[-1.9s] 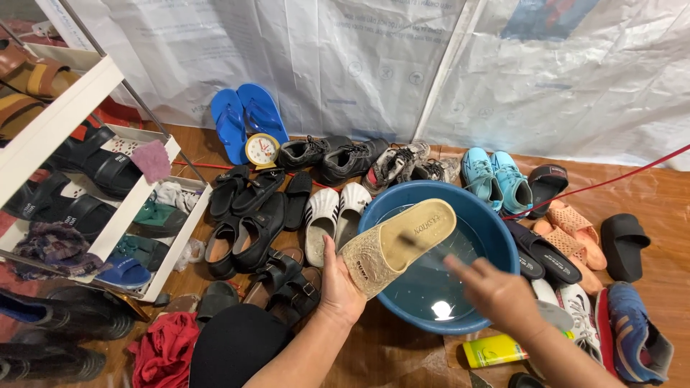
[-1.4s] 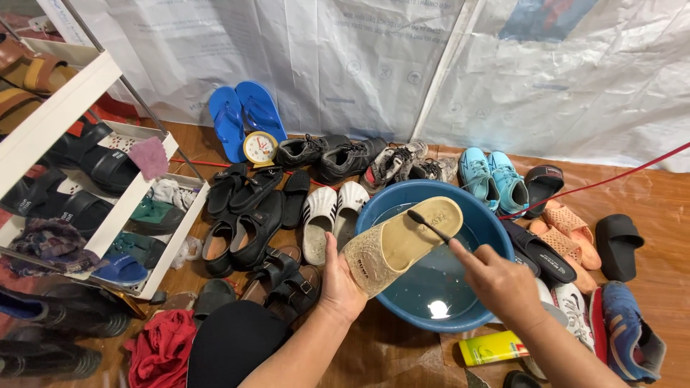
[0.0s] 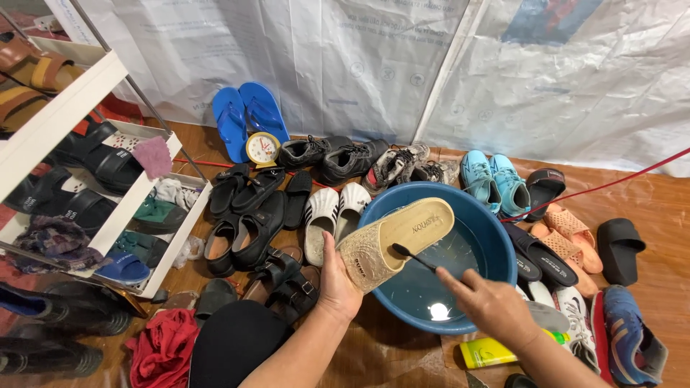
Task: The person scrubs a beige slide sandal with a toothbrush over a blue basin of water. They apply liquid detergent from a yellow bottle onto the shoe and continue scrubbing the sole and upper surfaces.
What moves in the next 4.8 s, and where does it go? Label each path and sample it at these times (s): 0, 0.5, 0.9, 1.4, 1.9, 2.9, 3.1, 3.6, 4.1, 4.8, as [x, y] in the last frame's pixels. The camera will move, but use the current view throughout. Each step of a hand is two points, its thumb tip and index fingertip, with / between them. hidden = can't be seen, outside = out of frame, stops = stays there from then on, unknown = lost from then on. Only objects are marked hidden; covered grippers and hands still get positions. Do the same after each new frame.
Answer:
beige slide sandal: [395, 242] [392, 237] [394, 237] [401, 241] [409, 241] [468, 243] [461, 253] [435, 242] [402, 202] [388, 208]
black toothbrush: [424, 263] [455, 234] [454, 232] [446, 236] [415, 262] [485, 214] [481, 229] [500, 214] [465, 245] [438, 264]
left hand: [322, 233]/[356, 220] [319, 232]/[352, 216] [321, 232]/[356, 218] [325, 231]/[369, 226] [332, 229]/[375, 224] [438, 204]/[423, 213] [418, 211]/[416, 230] [398, 216]/[448, 216] [364, 190]/[396, 176] [379, 236]/[386, 207]
right hand: [467, 291]/[445, 267] [485, 273]/[468, 247] [483, 269]/[465, 246] [473, 273]/[455, 248] [452, 286]/[429, 262] [481, 252]/[483, 249] [490, 263]/[491, 258] [505, 251]/[501, 229] [503, 282]/[491, 255] [458, 284]/[448, 264]

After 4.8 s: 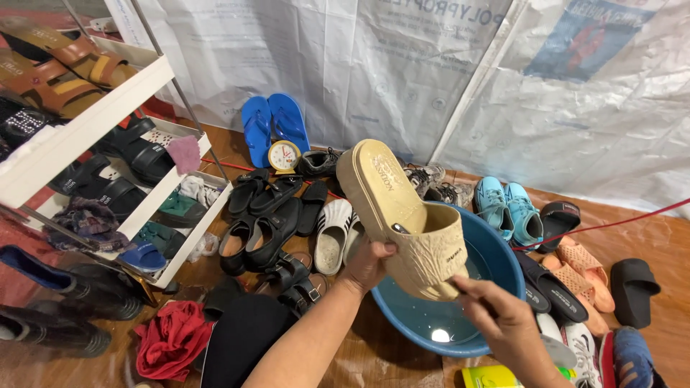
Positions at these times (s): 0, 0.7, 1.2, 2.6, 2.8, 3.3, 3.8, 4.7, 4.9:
beige slide sandal: [402, 221] [398, 218] [377, 209] [389, 224] [392, 228] [395, 225] [381, 217] [380, 215] [369, 208]
black toothbrush: [447, 280] [445, 289] [470, 280] [445, 283] [466, 276] [462, 272] [453, 280] [467, 288] [503, 269]
left hand: [392, 247]/[400, 221] [388, 242]/[396, 209] [366, 222]/[379, 197] [364, 219]/[383, 209] [374, 225]/[392, 212] [382, 235]/[394, 210] [369, 231]/[389, 210] [367, 227]/[380, 204] [354, 218]/[370, 196]
right hand: [466, 301]/[457, 281] [466, 310]/[453, 292] [495, 301]/[481, 289] [482, 309]/[465, 297] [485, 299]/[475, 281] [480, 297]/[472, 282] [484, 302]/[471, 291] [508, 309]/[493, 298] [523, 295]/[510, 289]

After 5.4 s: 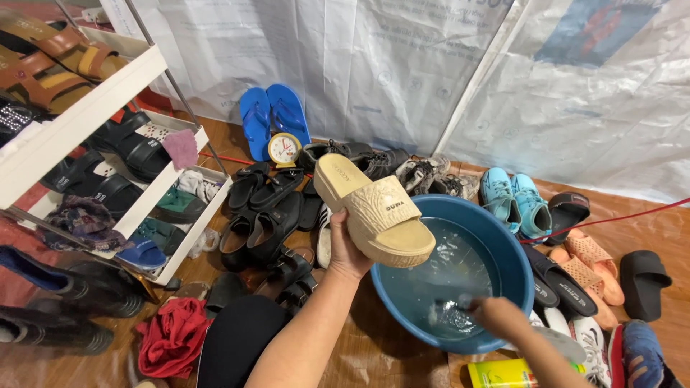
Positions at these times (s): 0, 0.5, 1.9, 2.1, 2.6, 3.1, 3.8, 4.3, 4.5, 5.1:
beige slide sandal: [373, 211] [384, 209] [416, 244] [405, 236] [402, 231] [421, 231] [457, 254] [436, 240] [434, 223] [420, 217]
black toothbrush: [461, 306] [463, 288] [457, 288] [458, 293] [471, 300] [488, 276] [543, 281] [477, 262] [449, 252] [429, 234]
left hand: [344, 210]/[364, 194] [370, 222]/[379, 201] [397, 236]/[411, 228] [383, 228]/[398, 217] [385, 230]/[398, 216] [400, 241]/[413, 212] [390, 223]/[393, 222] [410, 235]/[394, 226] [406, 234]/[391, 223] [395, 240]/[375, 221]
right hand: [474, 316]/[471, 316] [502, 319]/[489, 307] [474, 311]/[466, 297] [490, 320]/[474, 310] [511, 326]/[493, 316] [507, 300]/[493, 287] [565, 298]/[553, 282] [501, 308]/[490, 273] [456, 301]/[453, 270] [418, 276]/[428, 247]

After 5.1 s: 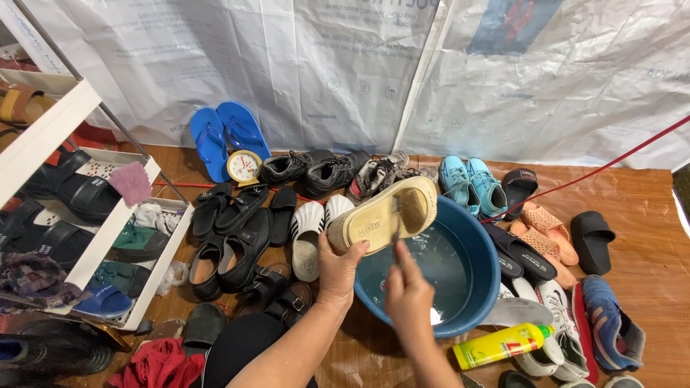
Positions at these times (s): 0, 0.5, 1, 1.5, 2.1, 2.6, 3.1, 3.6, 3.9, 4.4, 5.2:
beige slide sandal: [386, 217] [372, 205] [391, 217] [406, 225] [381, 226] [381, 236] [393, 240] [401, 232] [409, 232] [390, 218] [394, 237]
black toothbrush: [397, 232] [370, 255] [430, 222] [443, 230] [413, 253] [409, 251] [401, 238] [402, 231] [407, 234] [384, 234] [412, 225]
left hand: [366, 243]/[344, 227] [359, 236]/[334, 221] [386, 253]/[349, 231] [386, 254]/[385, 235] [387, 251]/[377, 239] [391, 256]/[380, 248] [391, 256]/[387, 249] [393, 255]/[389, 247] [397, 255]/[400, 243] [384, 251]/[386, 235] [388, 259]/[379, 246]
right hand: [393, 274]/[398, 244] [374, 300]/[380, 266] [432, 241]/[437, 224] [445, 246]/[447, 216] [430, 302]/[422, 265] [431, 297]/[416, 266] [425, 272]/[412, 244] [418, 262]/[407, 238] [417, 256]/[408, 229] [399, 278]/[390, 241] [426, 269]/[413, 239]

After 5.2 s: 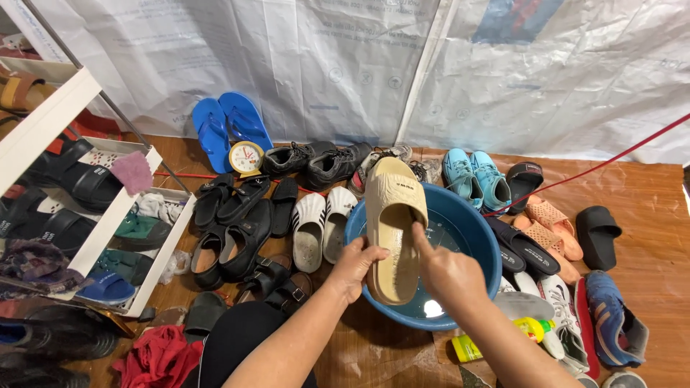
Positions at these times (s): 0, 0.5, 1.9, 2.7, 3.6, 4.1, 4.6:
beige slide sandal: [395, 228] [400, 235] [404, 242] [398, 238] [387, 228] stops
black toothbrush: [413, 217] [407, 220] [409, 209] hidden [408, 244] [408, 242] [398, 235]
left hand: [388, 250]/[379, 238] [396, 259]/[385, 246] [396, 269]/[391, 252] [394, 264]/[388, 247] [388, 255]/[378, 241] [388, 254]/[374, 240] [391, 249]/[375, 237]
right hand: [426, 261]/[413, 231] [421, 261]/[409, 234] [418, 260]/[419, 243] [424, 266]/[423, 230] [423, 299]/[414, 260] [429, 292]/[412, 252] [418, 282]/[404, 252]

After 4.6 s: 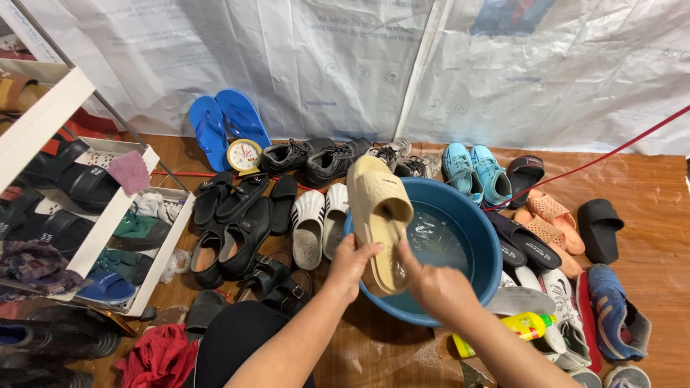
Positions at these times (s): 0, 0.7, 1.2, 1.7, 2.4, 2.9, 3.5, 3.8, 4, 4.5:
beige slide sandal: [379, 223] [398, 228] [389, 215] [377, 207] [350, 192] [378, 208] [385, 218] [381, 217] [387, 219] [393, 222]
black toothbrush: [396, 232] [415, 223] [402, 240] [395, 262] [393, 271] [410, 233] [416, 227] [395, 258] [404, 243] [403, 235]
left hand: [388, 246]/[373, 234] [395, 253]/[383, 235] [382, 243]/[381, 227] [376, 235]/[371, 219] [356, 220]/[348, 203] [367, 233]/[369, 219] [374, 241]/[377, 228] [373, 240]/[375, 227] [377, 244]/[380, 230] [381, 242]/[384, 230]
right hand: [416, 278]/[402, 248] [430, 265]/[417, 237] [428, 293]/[414, 255] [428, 309]/[410, 275] [428, 316]/[406, 284] [445, 277]/[422, 249] [449, 273]/[426, 242] [430, 301]/[408, 271] [439, 290]/[418, 255] [426, 289]/[415, 253]

